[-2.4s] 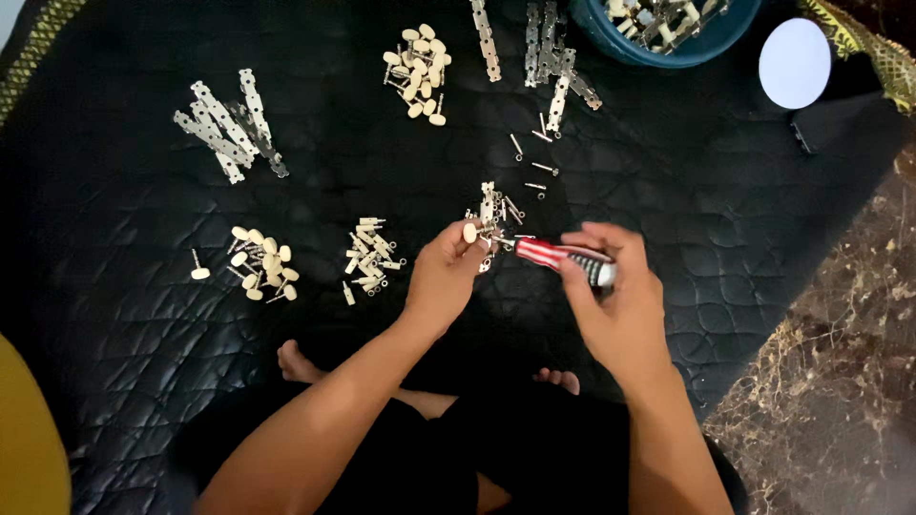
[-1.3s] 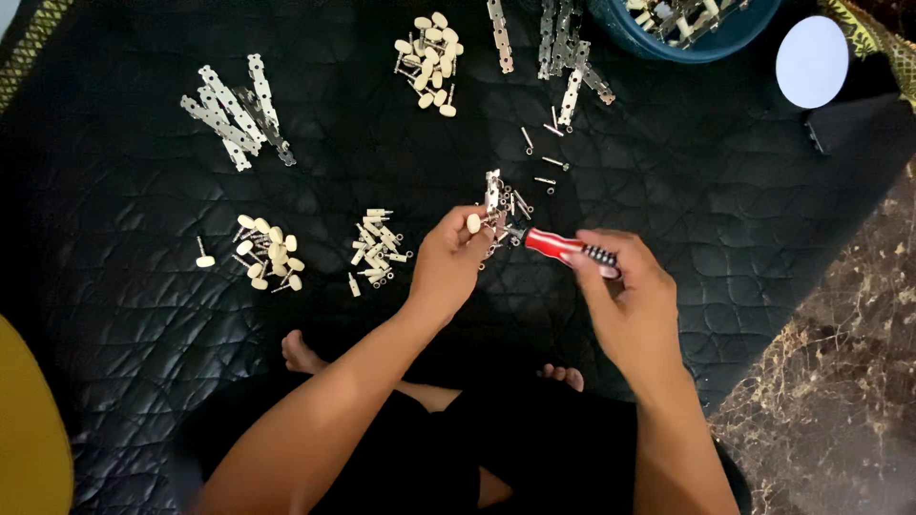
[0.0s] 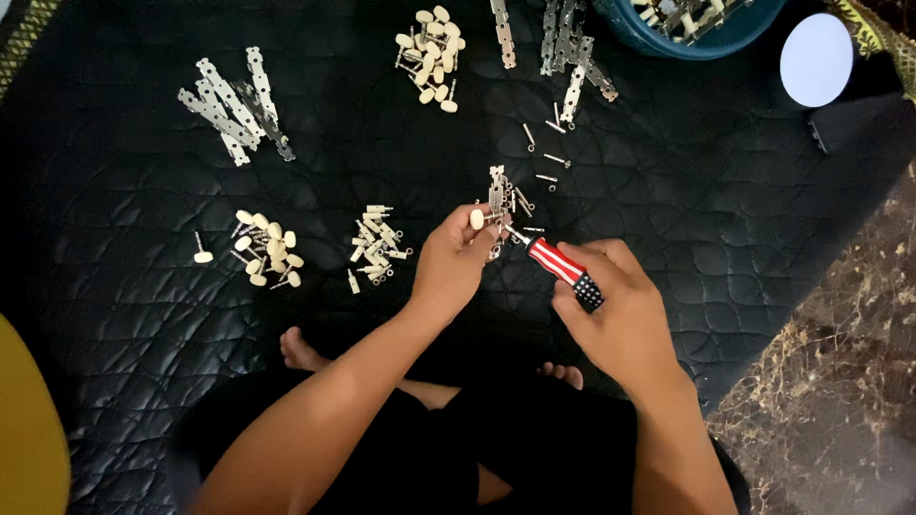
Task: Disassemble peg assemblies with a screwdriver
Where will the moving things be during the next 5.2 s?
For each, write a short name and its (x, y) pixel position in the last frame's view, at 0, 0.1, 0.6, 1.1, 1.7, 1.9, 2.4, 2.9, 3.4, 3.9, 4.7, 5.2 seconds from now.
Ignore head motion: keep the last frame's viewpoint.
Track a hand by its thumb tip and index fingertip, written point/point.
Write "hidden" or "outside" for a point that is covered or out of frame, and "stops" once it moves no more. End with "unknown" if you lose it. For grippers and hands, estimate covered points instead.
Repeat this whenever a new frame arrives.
stars-and-stripes screwdriver: (558, 266) (558, 267) (556, 266) (561, 263) (559, 252) (564, 248) (545, 268) (550, 264) (549, 263) (558, 260) (554, 257) (569, 270)
right hand: (561, 284)/(559, 243) (561, 283)/(560, 242) (555, 285)/(561, 240) (557, 283)/(571, 242) (588, 269)/(588, 239) (577, 270)/(580, 238) (558, 276)/(557, 253) (559, 286)/(552, 247) (573, 277)/(564, 242) (577, 272)/(570, 239) (581, 269)/(580, 243) (558, 292)/(576, 249)

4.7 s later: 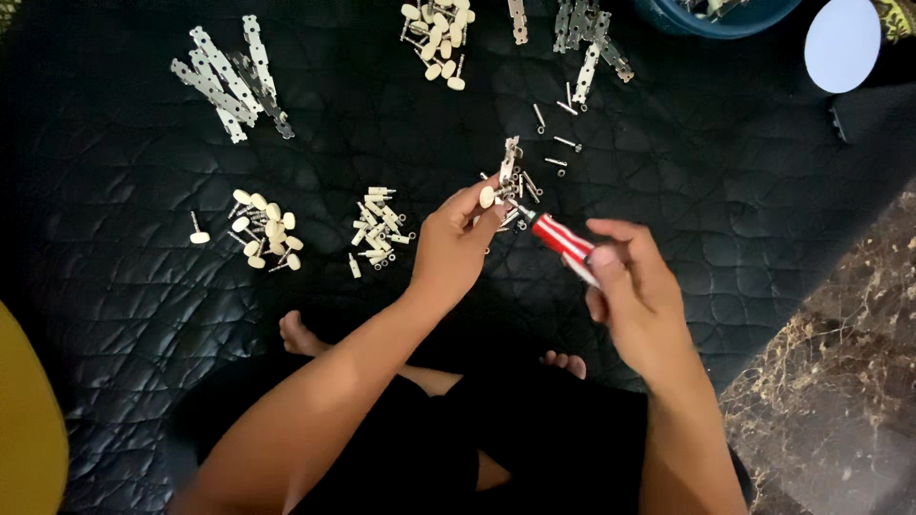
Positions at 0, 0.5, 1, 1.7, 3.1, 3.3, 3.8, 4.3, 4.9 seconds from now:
stars-and-stripes screwdriver: (564, 243) (579, 257) (588, 244) (636, 222) (588, 197) (590, 195) (587, 194) (548, 210) (507, 227)
metal tuner mounting plate: (507, 177) (518, 193) (502, 200) (495, 204) (477, 191) (480, 191) (483, 190) (510, 199) (493, 195)
tuning peg with cream knob: (488, 197) (500, 210) (479, 203) (475, 200) (456, 191) (457, 192) (462, 190) (502, 211) (523, 200)
left hand: (499, 212)/(502, 178) (509, 216)/(515, 191) (492, 214)/(502, 202) (490, 210)/(496, 205) (475, 200)/(479, 191) (476, 200)/(481, 191) (478, 201)/(485, 187) (495, 223)/(509, 184) (505, 242)/(503, 189)
right hand: (593, 257)/(591, 229) (568, 279)/(588, 235) (576, 257)/(600, 226) (614, 243)/(623, 208) (569, 208)/(579, 196) (563, 207)/(573, 196) (560, 206)/(572, 193) (514, 215)/(530, 215) (501, 234)/(507, 219)

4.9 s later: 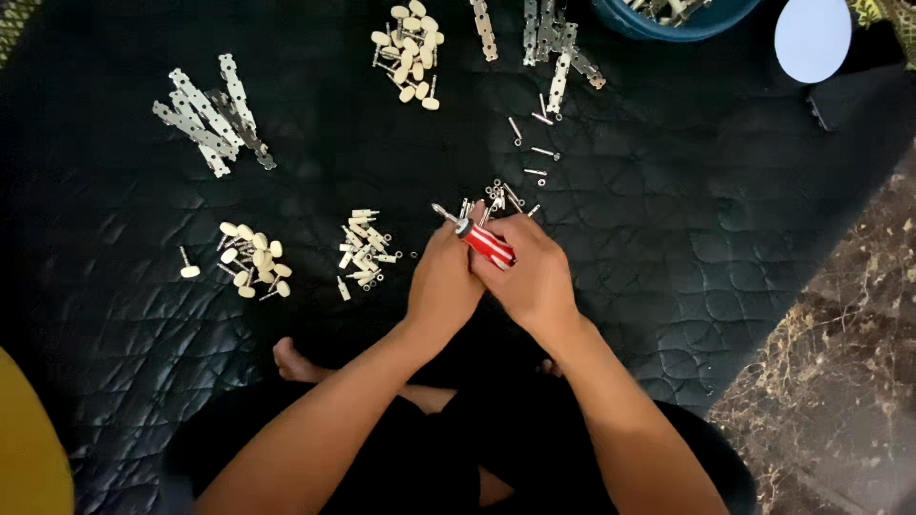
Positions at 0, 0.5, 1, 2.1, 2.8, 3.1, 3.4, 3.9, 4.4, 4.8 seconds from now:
stars-and-stripes screwdriver: (485, 243) (544, 204) (489, 103) (517, 268) (517, 271) (520, 264) (513, 271) (529, 257) stops
metal tuner mounting plate: (471, 212) (458, 210) (437, 189) (441, 181) (449, 186) (459, 194) (461, 196) (451, 185) (471, 200) (478, 208)
tuning peg with cream knob: (500, 217) (518, 207) hidden (436, 77) stops
tuning peg with cream knob: hidden (445, 242) hidden (449, 219) (450, 223) (449, 221) (448, 222) (449, 221) (468, 240) hidden
left hand: (486, 257)/(480, 206) (468, 228)/(458, 204) (429, 197)/(440, 182) (464, 223)/(461, 184) (464, 224)/(467, 186) (459, 224)/(468, 189) (457, 222)/(465, 189) (459, 221)/(458, 186) (481, 241)/(485, 212) (481, 241)/(492, 221)
right hand: (480, 251)/(485, 236) (511, 212)/(520, 204) (468, 109)/(474, 116) (512, 292)/(517, 252) (511, 290)/(514, 252) (525, 287)/(519, 243) (510, 296)/(505, 250) (524, 278)/(545, 245) (544, 277)/(577, 247) (546, 277)/(569, 254)

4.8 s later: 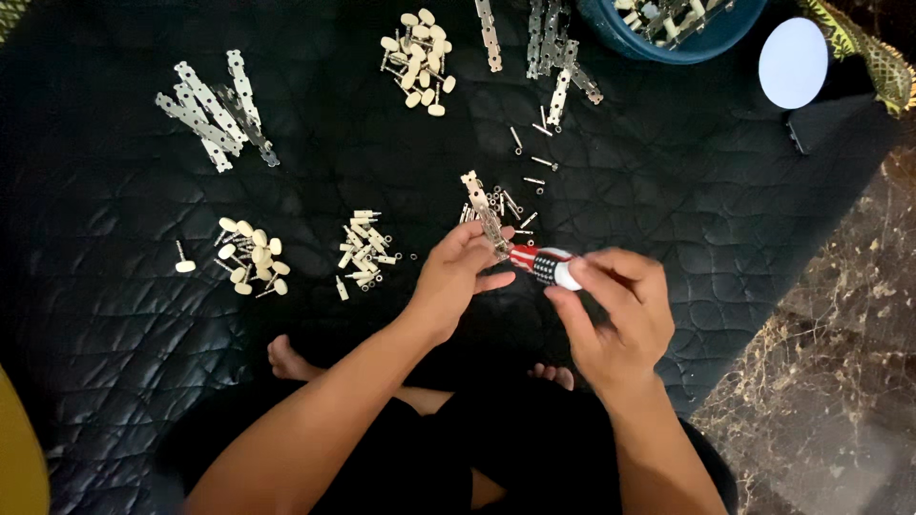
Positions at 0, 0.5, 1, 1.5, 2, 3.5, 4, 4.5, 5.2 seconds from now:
right hand: (555, 281)/(580, 260) (572, 272)/(590, 252) (563, 276)/(588, 263) (570, 272)/(589, 260) (565, 277)/(591, 264) (564, 277)/(586, 258) (576, 269)/(589, 252) (565, 277)/(583, 260) (562, 279)/(579, 268)

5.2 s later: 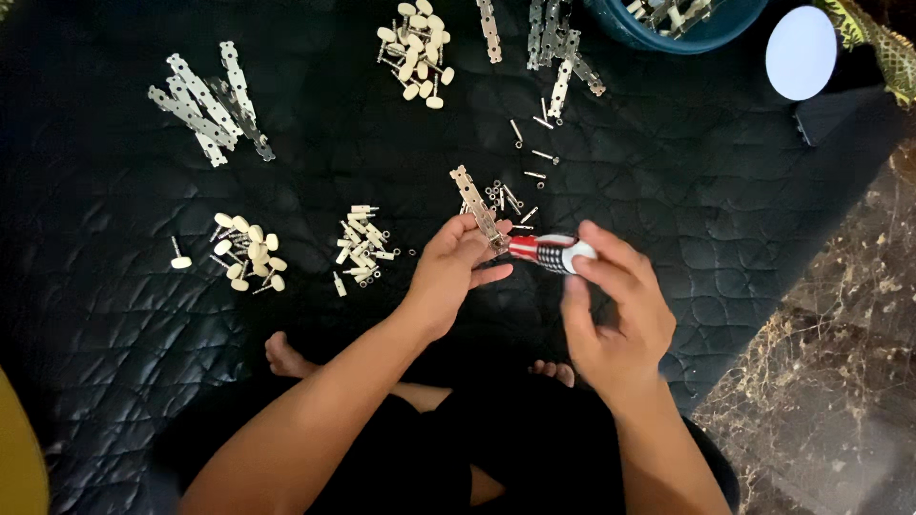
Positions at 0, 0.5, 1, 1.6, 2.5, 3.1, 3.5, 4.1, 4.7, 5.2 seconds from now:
stars-and-stripes screwdriver: (548, 253) (557, 263) (554, 265) (550, 264) (548, 260) (567, 249) (593, 272) (550, 245) (582, 241) (565, 268)
metal tuner mounting plate: (479, 207) (476, 203) (460, 228) (457, 228) (458, 226) (456, 224) (452, 218) (515, 180) (580, 141) (569, 123)
left hand: (481, 241)/(493, 218) (480, 236)/(490, 213) (479, 236)/(489, 226) (476, 228)/(481, 225) (475, 224)/(493, 227) (472, 231)/(489, 231) (472, 232)/(482, 225) (491, 250)/(493, 244) (485, 279)/(493, 273) (488, 272)/(492, 265)
right hand: (560, 275)/(578, 264) (570, 275)/(581, 236) (546, 281)/(565, 247) (554, 280)/(562, 245) (556, 282)/(574, 241) (581, 266)/(609, 222) (597, 270)/(598, 231) (525, 235)/(530, 220) (600, 184)/(597, 178) (525, 225)/(525, 220)

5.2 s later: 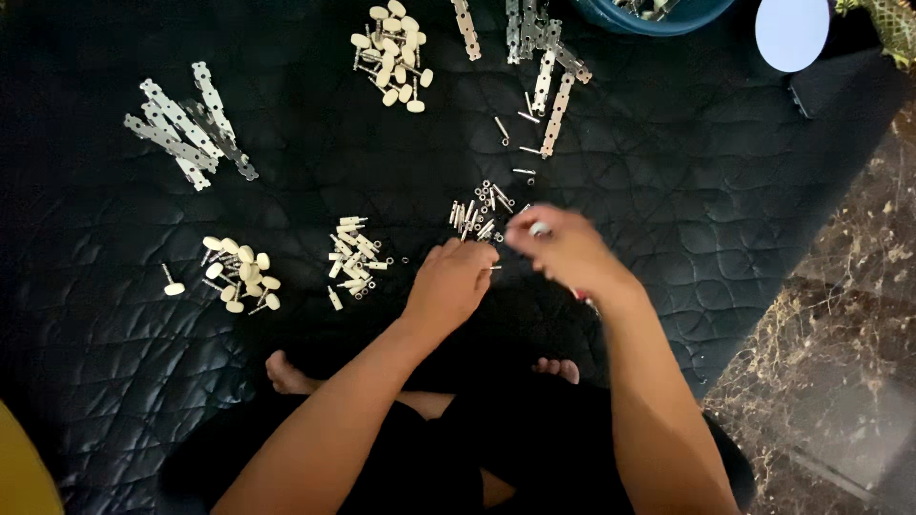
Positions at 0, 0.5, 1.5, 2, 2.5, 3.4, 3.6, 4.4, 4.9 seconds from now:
stars-and-stripes screwdriver: (561, 263) (556, 261) hidden hidden (594, 240) stops
tuning peg with cream knob: hidden (493, 229) (480, 149) stops
left hand: (484, 272)/(488, 265) (480, 251)/(476, 227) (446, 271)/(436, 227) (466, 265)/(457, 216) (472, 264)/(462, 220) (405, 182)/(401, 145) (364, 151)/(356, 115) (197, 137)/(199, 88) (323, 227)/(335, 188)
right hand: (517, 223)/(516, 218) (506, 238)/(508, 229) (539, 201)/(535, 173) (544, 204)/(537, 170) (532, 214)/(514, 179) (486, 217)/(475, 187) (457, 213)/(453, 184) (532, 305)/(528, 278) (694, 463)/(705, 445)

